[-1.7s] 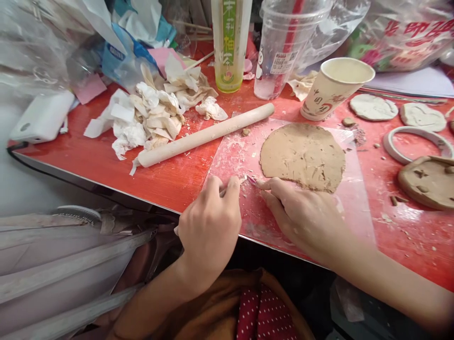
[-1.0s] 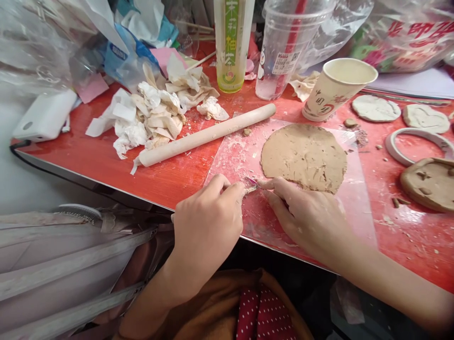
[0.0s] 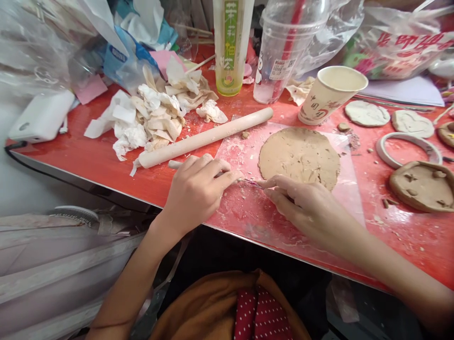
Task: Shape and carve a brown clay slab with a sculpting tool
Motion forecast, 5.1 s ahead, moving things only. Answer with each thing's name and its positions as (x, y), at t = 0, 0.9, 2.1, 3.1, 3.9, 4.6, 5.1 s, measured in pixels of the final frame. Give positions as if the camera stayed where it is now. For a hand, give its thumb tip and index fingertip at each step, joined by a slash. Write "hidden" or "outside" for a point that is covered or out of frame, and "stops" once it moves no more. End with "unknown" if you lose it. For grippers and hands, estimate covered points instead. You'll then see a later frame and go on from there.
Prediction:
gray-handled sculpting tool: (217, 175) (219, 182) (224, 184) (226, 178) (227, 179) (228, 183) (219, 180)
left hand: (223, 177)/(238, 176) (222, 181)/(233, 177) (231, 186)/(241, 187) (229, 181)/(246, 183) (231, 180)/(248, 182) (236, 181)/(249, 184) (224, 179)/(228, 180)
right hand: (272, 190)/(263, 194) (271, 195)/(262, 193) (270, 194)/(273, 204) (269, 192)/(264, 196) (272, 194)/(269, 201) (272, 194)/(264, 194) (272, 194)/(265, 195)

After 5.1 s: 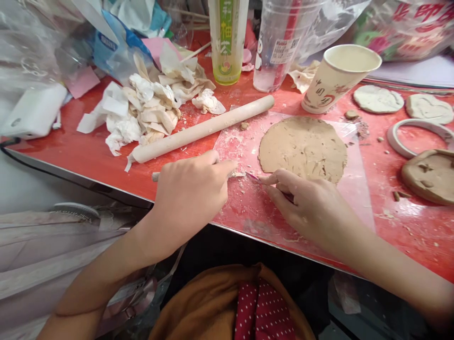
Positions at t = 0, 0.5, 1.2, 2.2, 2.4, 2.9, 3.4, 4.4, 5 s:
gray-handled sculpting tool: (216, 174) (213, 177) (220, 183) (219, 179) (224, 186) (227, 183) (221, 183) (222, 183) (219, 179)
left hand: (220, 173)/(226, 174) (225, 179)/(231, 173) (227, 185)/(229, 186) (226, 180)/(230, 177) (230, 183)/(238, 177) (230, 182)/(238, 176) (229, 180)/(237, 177) (232, 181)/(240, 178) (233, 181)/(233, 180)
right hand: (272, 189)/(265, 190) (272, 190)/(276, 197) (272, 188)/(272, 194) stops

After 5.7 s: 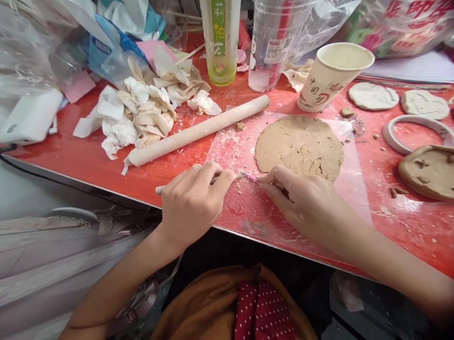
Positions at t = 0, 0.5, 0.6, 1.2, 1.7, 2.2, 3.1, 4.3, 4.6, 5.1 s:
right hand: (269, 186)/(266, 191) (269, 186)/(265, 190) (269, 186)/(266, 190) (266, 186)/(265, 190) (266, 187)/(275, 196) stops

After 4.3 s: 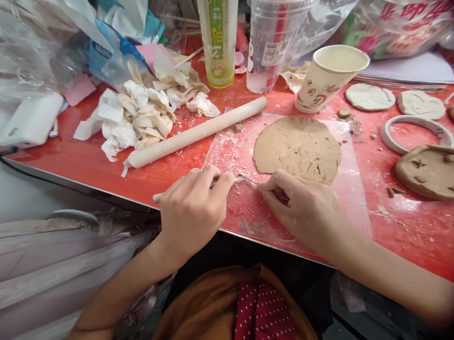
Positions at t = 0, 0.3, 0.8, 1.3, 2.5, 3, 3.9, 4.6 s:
left hand: (224, 183)/(230, 178) (224, 184)/(232, 179) (223, 181)/(233, 178) (223, 181)/(234, 179) (226, 182)/(235, 179) (227, 182)/(236, 178) (224, 185)/(232, 176) (232, 183)/(239, 176)
right hand: (266, 189)/(275, 199) (266, 190)/(276, 200) (267, 189)/(274, 200) (268, 191)/(274, 200) (268, 189)/(271, 199) (266, 187)/(274, 199) (274, 181)/(261, 175) (272, 187)/(260, 169)

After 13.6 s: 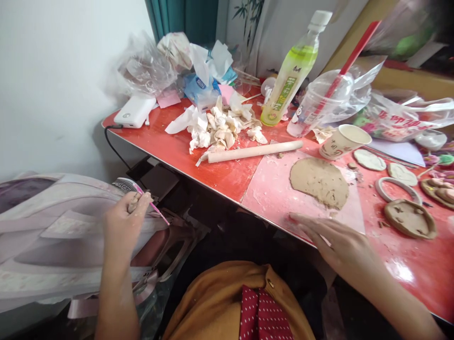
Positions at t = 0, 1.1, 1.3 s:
right hand: (307, 232)/(289, 218) (263, 183)/(251, 183) (262, 182)/(252, 184)

